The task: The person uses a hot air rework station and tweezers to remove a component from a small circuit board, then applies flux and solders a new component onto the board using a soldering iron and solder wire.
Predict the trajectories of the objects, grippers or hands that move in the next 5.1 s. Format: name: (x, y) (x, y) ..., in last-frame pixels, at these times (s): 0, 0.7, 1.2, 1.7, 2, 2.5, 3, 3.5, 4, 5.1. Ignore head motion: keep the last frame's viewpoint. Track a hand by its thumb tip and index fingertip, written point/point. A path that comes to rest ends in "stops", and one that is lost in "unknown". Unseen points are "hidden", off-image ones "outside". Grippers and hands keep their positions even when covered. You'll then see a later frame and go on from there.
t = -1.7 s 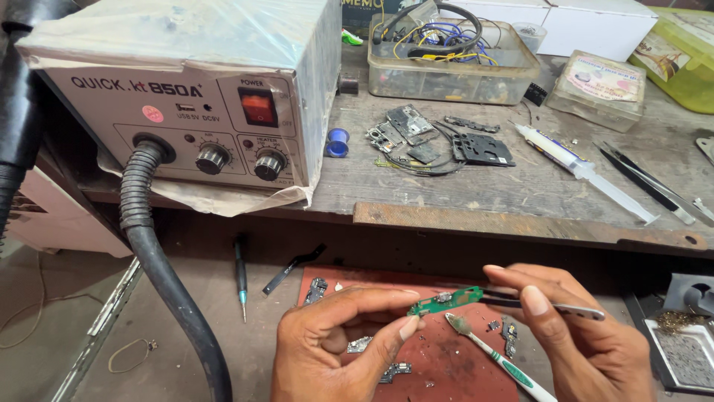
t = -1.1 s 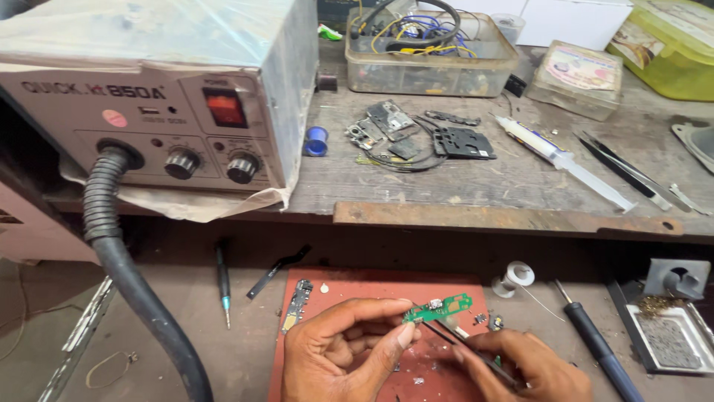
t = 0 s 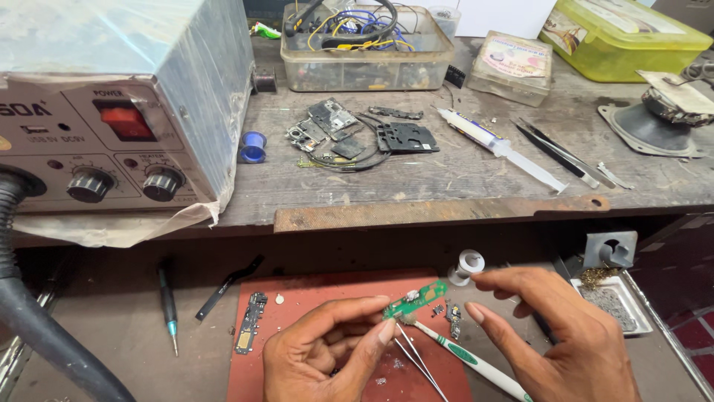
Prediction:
small green circuit board: (415, 299) (401, 269) (396, 271) (392, 273) (391, 276) (389, 282) (387, 288) (384, 286) (381, 286) (356, 269)
flux paste syringe: (500, 147) (500, 147) (499, 147) (615, 130) (665, 169) (596, 222) (597, 236) (582, 257) (562, 275) (533, 320)
left hand: (385, 332)/(381, 295) (371, 299)/(366, 258) (365, 303)/(360, 263) (359, 306)/(355, 268) (357, 308)/(354, 270) (357, 312)/(354, 276) (354, 317)/(353, 281) (350, 315)/(347, 279) (346, 316)/(345, 281) (330, 306)/(323, 277)
right hand: (477, 311)/(484, 278) (540, 174)/(559, 150) (529, 171)/(545, 161) (702, 154)/(697, 149) outside/(696, 205) (678, 230)/(593, 206) (690, 236)/(613, 216) (670, 268)/(597, 243) (653, 310)/(595, 245) (619, 345)/(569, 333)

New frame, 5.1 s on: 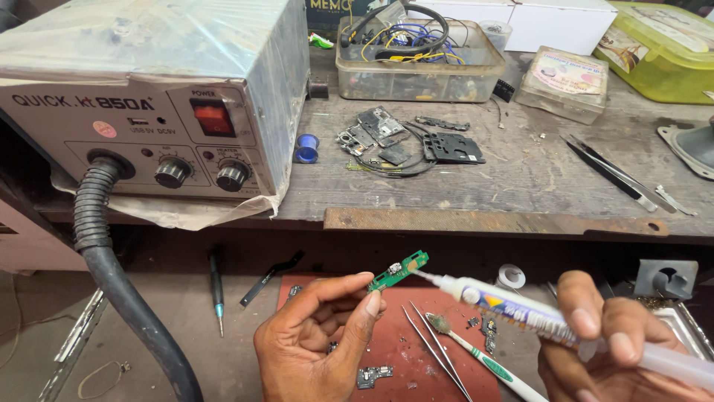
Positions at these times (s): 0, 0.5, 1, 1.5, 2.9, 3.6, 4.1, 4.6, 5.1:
flux paste syringe: (581, 337) (566, 346) (564, 345) stops
right hand: (678, 372)/(621, 355) (616, 368)/(592, 354) (614, 360)/(591, 356) (615, 355)/(597, 357) (612, 358)/(602, 365) (610, 362)/(603, 365) (613, 363)/(604, 363) stops

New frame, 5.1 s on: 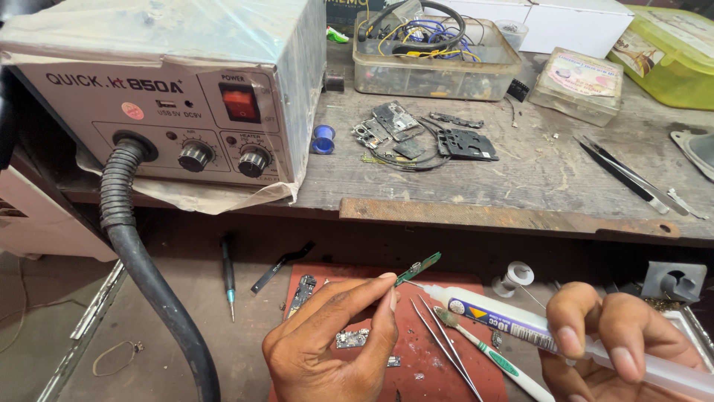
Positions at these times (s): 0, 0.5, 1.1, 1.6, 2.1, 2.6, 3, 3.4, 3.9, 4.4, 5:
flux paste syringe: (572, 344) (574, 346) (585, 350) (585, 354) (585, 361) (586, 363) (587, 361) (586, 357) (585, 350) stops
left hand: (387, 300)/(387, 273) (387, 302)/(386, 276) (382, 290)/(383, 285) (387, 294)/(382, 295) stops
right hand: (631, 361)/(620, 365) (632, 355)/(623, 364) (650, 383)/(643, 377) (642, 381)/(639, 376) (637, 392)/(642, 388) (638, 392)/(645, 392) (649, 395)/(648, 395) (639, 385)/(644, 389) (633, 381)/(643, 382) (639, 374)/(645, 381) (649, 369)/(650, 376)

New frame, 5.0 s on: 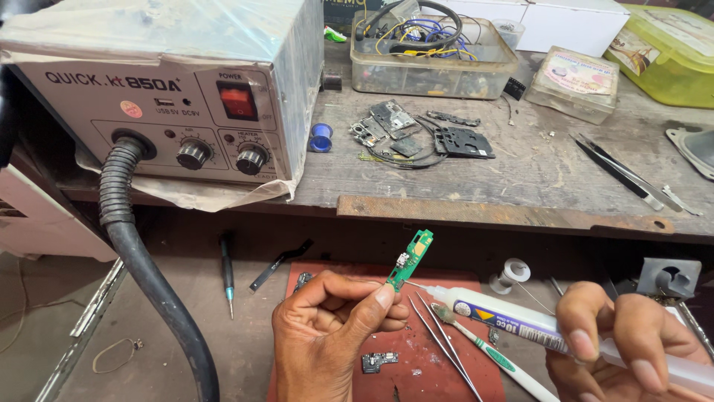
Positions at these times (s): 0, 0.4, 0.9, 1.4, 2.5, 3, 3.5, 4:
flux paste syringe: (583, 344) (584, 344) (584, 347) (582, 351) (581, 350) (584, 349) (606, 343) (647, 255)
right hand: (644, 365)/(645, 373) (645, 369)/(645, 373) (636, 375)/(644, 379) (642, 370)/(642, 382) (641, 365)/(637, 380) (639, 362)/(643, 381) (672, 383)/(674, 381) outside/(700, 281)

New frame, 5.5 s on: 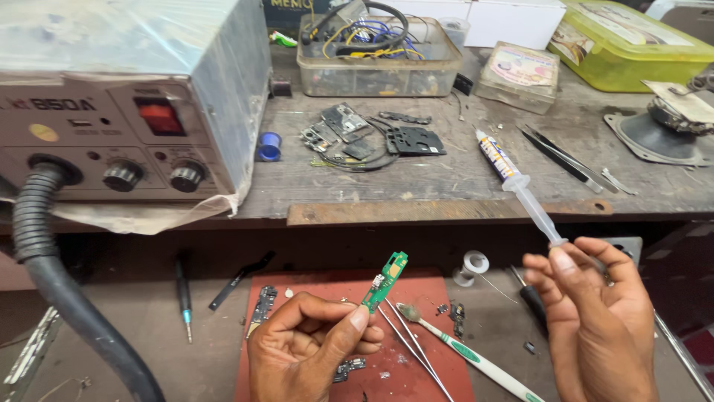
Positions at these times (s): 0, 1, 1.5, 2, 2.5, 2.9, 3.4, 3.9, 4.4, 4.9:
small green circuit board: (385, 280) (399, 304) (420, 312) (438, 314) (427, 306) (401, 303) (402, 306) (404, 306) (402, 304) (393, 302)
blue and black soldering iron: (535, 307) (535, 307) (564, 314) (573, 319) (575, 331) (616, 321) (664, 309) (681, 326) (662, 340) (640, 370)
left hand: (354, 315)/(354, 314) (371, 334)/(365, 336) (390, 338)/(387, 336) (405, 340)/(400, 337) (397, 334)/(392, 331) (370, 332)/(365, 331) (371, 333)/(365, 335) (374, 332)/(366, 333) (376, 339)/(366, 337) (372, 340)/(369, 324)
right hand: (566, 261)/(579, 243) (484, 372)/(488, 352) (539, 341)/(559, 319) (555, 348)/(574, 335) (563, 365)/(579, 344) (603, 345)/(606, 324) (636, 303)/(642, 307) (639, 321)/(686, 340) (637, 334)/(616, 324) (617, 337)/(583, 327)

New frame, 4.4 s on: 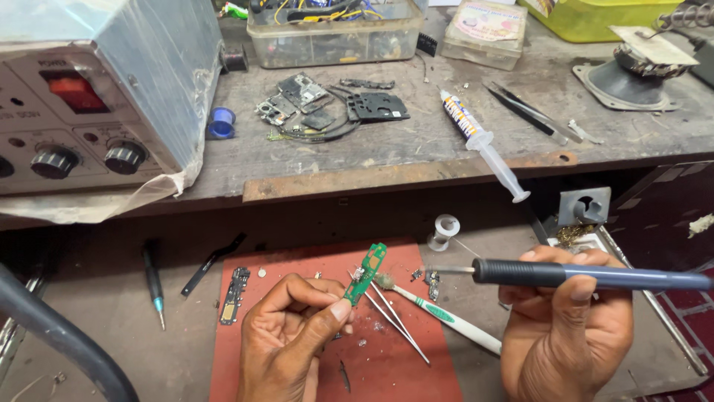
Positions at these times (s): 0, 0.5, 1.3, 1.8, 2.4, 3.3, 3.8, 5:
small green circuit board: (365, 274) (353, 272) (356, 270) (341, 278) (347, 288) (355, 293) (351, 289) (348, 288)
blue and black soldering iron: (571, 276) (551, 289) (538, 301) (531, 301) (520, 302) (518, 303) (517, 304) (504, 308)
left hand: (340, 310)/(330, 309) (333, 311)/(330, 295) (346, 307)/(351, 286) (340, 315)/(327, 254) (350, 322)/(335, 265) (357, 326)/(348, 255) (349, 305)/(340, 251) (349, 306)/(330, 254)
right hand: (586, 280)/(570, 273) (567, 285)/(538, 279) (541, 292)/(522, 286) (534, 291)/(516, 287) (499, 295)/(513, 291) (500, 294)/(512, 292) (504, 294)/(510, 296) (483, 297)/(491, 285)

